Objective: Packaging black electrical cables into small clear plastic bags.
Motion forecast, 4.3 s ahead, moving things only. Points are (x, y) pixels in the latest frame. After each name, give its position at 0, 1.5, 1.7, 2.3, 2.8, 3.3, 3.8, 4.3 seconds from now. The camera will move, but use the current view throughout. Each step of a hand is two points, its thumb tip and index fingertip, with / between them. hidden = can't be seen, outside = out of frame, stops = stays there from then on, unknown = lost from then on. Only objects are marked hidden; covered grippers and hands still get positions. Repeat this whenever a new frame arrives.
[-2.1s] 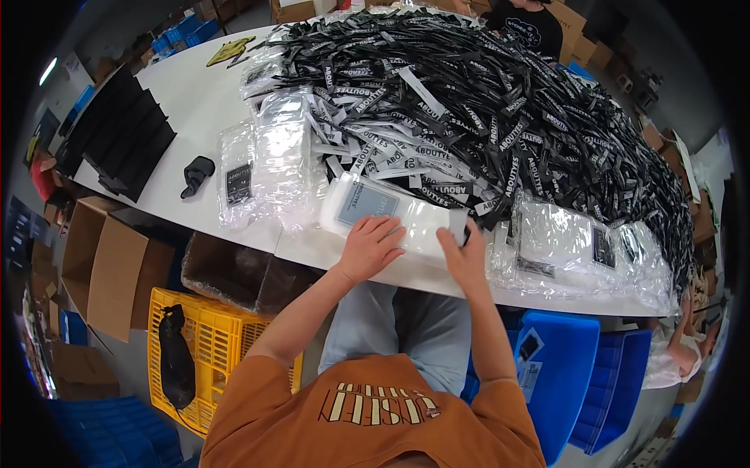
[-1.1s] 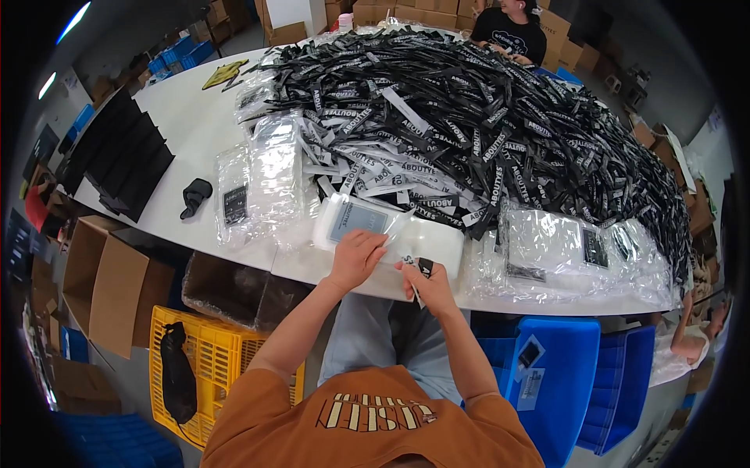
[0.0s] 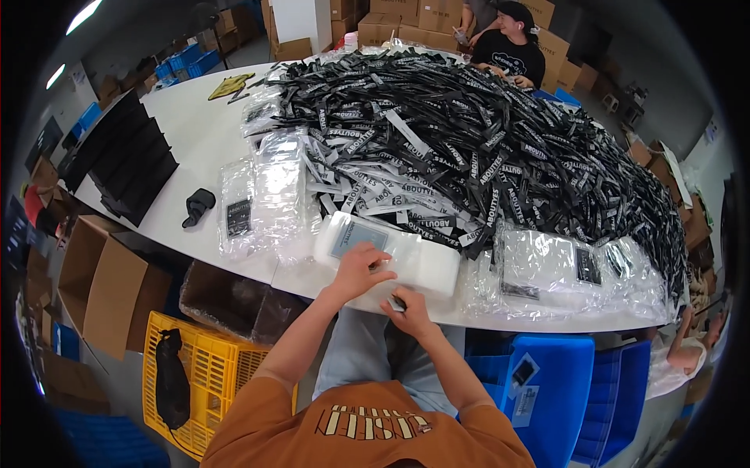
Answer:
black ABOUTYES printed strap: (398, 303) (413, 282) (420, 280) hidden hidden (383, 326) (376, 346) hidden
clear plastic bag with grey label: (373, 260) (395, 265) (403, 247) (412, 208) (393, 263) (386, 331) (376, 352) (376, 374)
left hand: (388, 268)/(384, 260) (395, 267)/(395, 265) (397, 261)/(399, 252) (422, 275)/(438, 247) (417, 314)/(428, 276) (386, 305)/(411, 283) (412, 315)/(400, 311) (393, 342)/(387, 339)
right hand: (381, 302)/(393, 300) (403, 287)/(410, 284) (407, 283)/(415, 282) (424, 267)/(419, 264) (419, 306)/(416, 307) (407, 319)/(403, 317) (416, 321)/(418, 328) (408, 340)/(412, 342)

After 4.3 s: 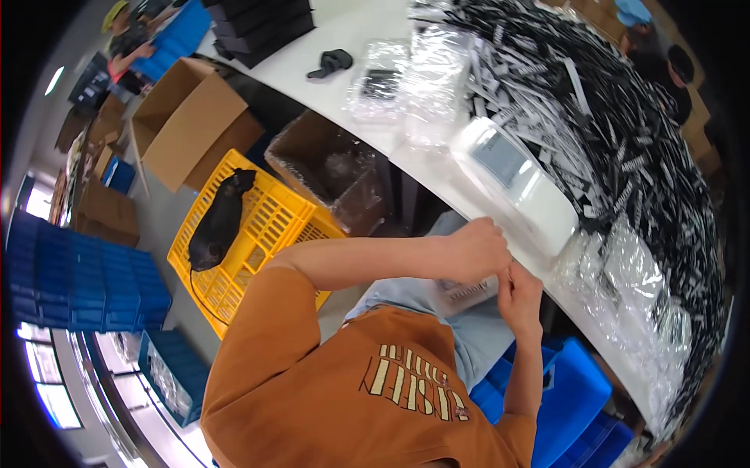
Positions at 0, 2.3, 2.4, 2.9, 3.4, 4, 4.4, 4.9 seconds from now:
clear plastic bag with grey label: (466, 289) (548, 377) stops
black ABOUTYES printed strap: hidden (589, 253) (542, 262) (557, 247) (520, 236) (509, 229) (522, 219) (511, 221)
clear plastic bag with grey label: hidden (518, 175) (514, 172) (516, 185) (511, 218) (539, 200) (536, 142) (519, 162)
left hand: (490, 268)/(486, 262) (513, 208)/(522, 195) (514, 194)/(522, 181) (512, 217)/(539, 208) (505, 220)/(516, 217) (518, 209)/(533, 198) (518, 186)/(555, 174) (498, 206)/(527, 188)
right hand: (505, 273)/(506, 277) (570, 233)/(574, 242) (545, 241)/(544, 247) (537, 230)/(531, 242) (506, 230)/(517, 219) (510, 234)/(522, 227) (523, 219)/(535, 215) (508, 218)/(516, 203)

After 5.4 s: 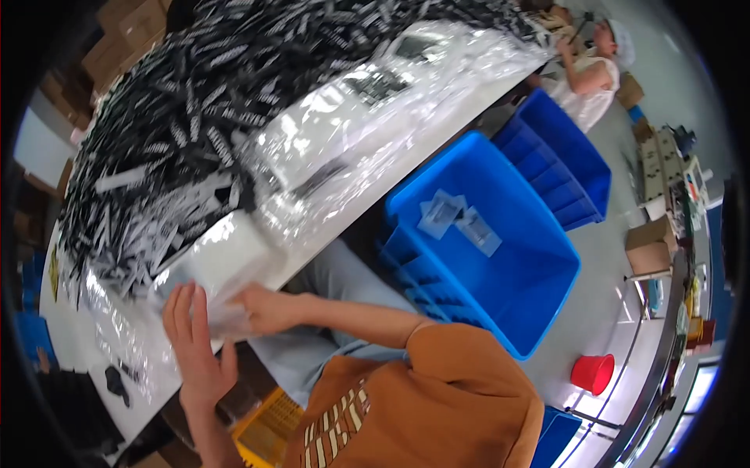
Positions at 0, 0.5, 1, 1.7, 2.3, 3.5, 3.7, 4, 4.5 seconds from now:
black ABOUTYES printed strap: (230, 339) (239, 366) (227, 328) (215, 269) (288, 272) hidden hidden hidden hidden
clear plastic bag with grey label: (211, 307) (239, 357) (234, 331) (208, 257) (303, 266) (475, 280) stops
left hand: (219, 335)/(200, 293) (222, 326)/(217, 338) (226, 323)/(221, 326) (218, 271)/(211, 259) (278, 305)/(274, 294) (276, 365)/(270, 372) (284, 361)/(279, 370) (311, 394)/(306, 400) (312, 394)/(307, 402)
right hand: (233, 328)/(229, 320) (236, 329)/(250, 318) (244, 327)/(251, 320) (240, 280)/(232, 263) (304, 255)/(300, 245) (362, 310)/(354, 304) stops

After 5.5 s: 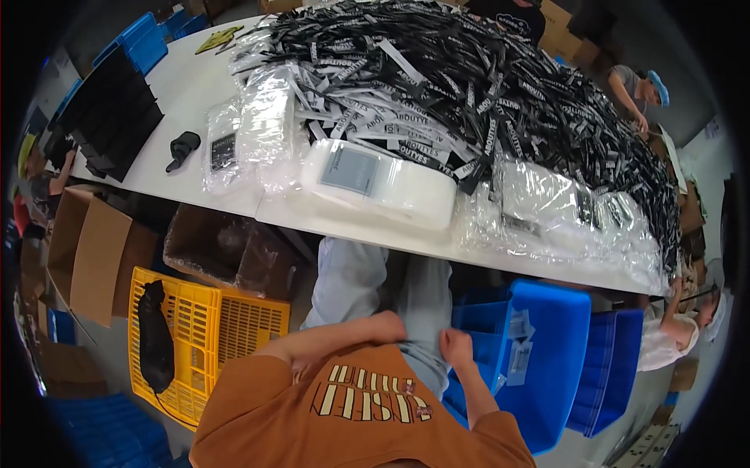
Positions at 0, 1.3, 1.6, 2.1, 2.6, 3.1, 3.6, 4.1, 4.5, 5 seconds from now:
black ABOUTYES printed strap: hidden hidden (370, 145) (425, 245) (438, 236) (416, 244) (444, 218) (398, 225) (382, 194) (353, 228)
clear plastic bag with grey label: (373, 178) (373, 178) (373, 178) (364, 171) (384, 218) (393, 210) (396, 144) (361, 158) (376, 184) (366, 227)
left hand: (400, 337)/(397, 334) (387, 224)/(382, 191) (391, 221)/(388, 189) (372, 184)/(369, 181) (411, 249)/(414, 235) (399, 234)/(409, 222) (396, 209)/(430, 182) (389, 221)/(410, 186) (403, 244)/(433, 211) (385, 210)/(381, 204)
right hand: (442, 332)/(445, 339) (425, 136)/(437, 143) (384, 144)/(381, 139) (413, 235)/(418, 240) (415, 236)/(420, 239) (411, 247)/(417, 238) (428, 223)/(435, 215) (388, 234)/(388, 234) (401, 232)/(397, 232) (407, 234)/(401, 231)

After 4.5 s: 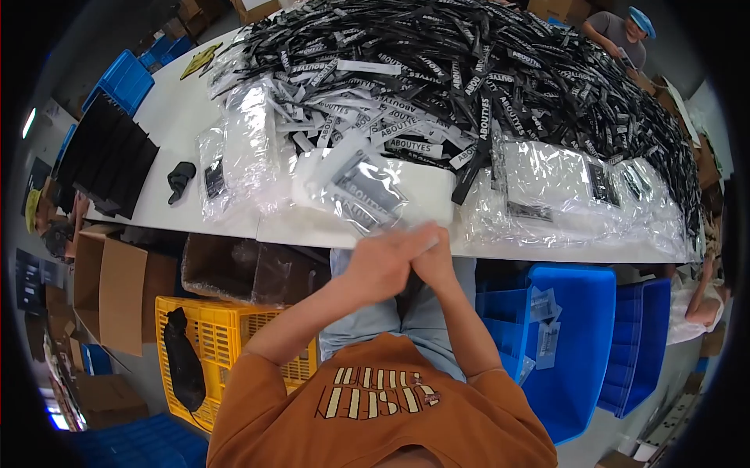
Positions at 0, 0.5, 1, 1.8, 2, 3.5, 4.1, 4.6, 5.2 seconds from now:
black ABOUTYES printed strap: (373, 201) (346, 242) (356, 276) hidden hidden hidden hidden hidden hidden
clear plastic bag with grey label: (366, 191) (360, 238) (369, 269) hidden hidden hidden hidden hidden hidden
black ABOUTYES printed strap: hidden hidden hidden hidden (474, 159) (472, 189) (438, 206) stops
clear plastic bag with grey label: hidden hidden hidden (368, 183) (368, 183) (360, 193) (365, 203) (388, 179) (362, 149)
left hand: (401, 251)/(426, 214) (376, 219)/(372, 213) (379, 233)/(367, 237) (376, 218)/(378, 192) (382, 219)/(386, 194) (399, 194)/(400, 178) (423, 218)/(417, 198) (410, 199)/(411, 195) (397, 196)/(419, 160)
right hand: (400, 237)/(397, 237) (404, 240)/(398, 238) (405, 253)/(406, 250) (540, 242)/(542, 236) (468, 189)/(466, 183) (447, 198)/(448, 197) (412, 211)/(417, 208) (427, 216)/(435, 210) (421, 207)/(429, 193)

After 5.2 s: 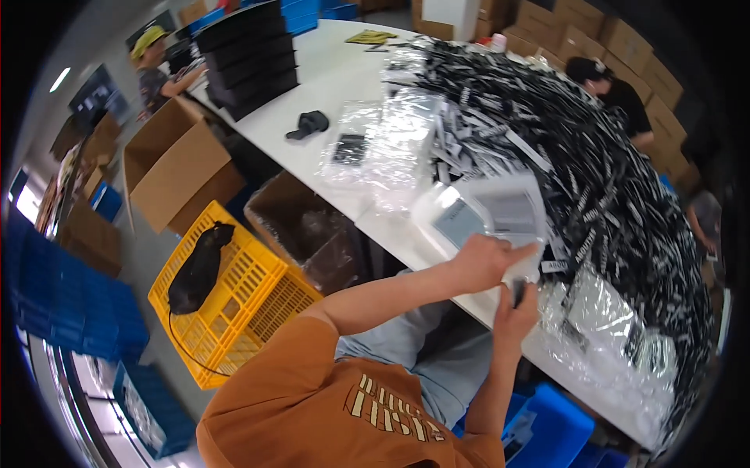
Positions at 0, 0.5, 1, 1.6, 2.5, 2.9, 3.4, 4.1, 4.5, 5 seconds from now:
black ABOUTYES printed strap: (518, 292) (481, 288) (458, 298) (428, 311) (536, 437) hidden hidden (550, 418) stops
clear plastic bag with grey label: (506, 216) (487, 227) (487, 257) (443, 313) (542, 433) hidden hidden (547, 417) stops
black ABOUTYES printed strap: hidden hidden hidden hidden hidden hidden (557, 232) (557, 268) (518, 309) (514, 295)
clear plastic bag with grey label: hidden hidden hidden hidden (485, 243) (485, 243) (485, 243) (485, 243) (485, 241) (481, 266)
left hand: (502, 267)/(538, 252) (478, 284)/(505, 255) (492, 297)/(537, 268) (482, 296)/(471, 294) (440, 261)/(436, 257) (472, 276)/(487, 258) (468, 277)/(482, 260) (469, 278)/(482, 260) (472, 254)/(481, 245) (476, 304)/(492, 292)
right hand: (510, 286)/(521, 280) (487, 290)/(488, 285) (485, 301)/(482, 299) (484, 303)/(479, 306) (579, 430)/(582, 431) (540, 265)/(540, 261) (560, 244)/(567, 242) (547, 272)/(547, 269) (509, 297)/(509, 303) (500, 294)/(493, 302)

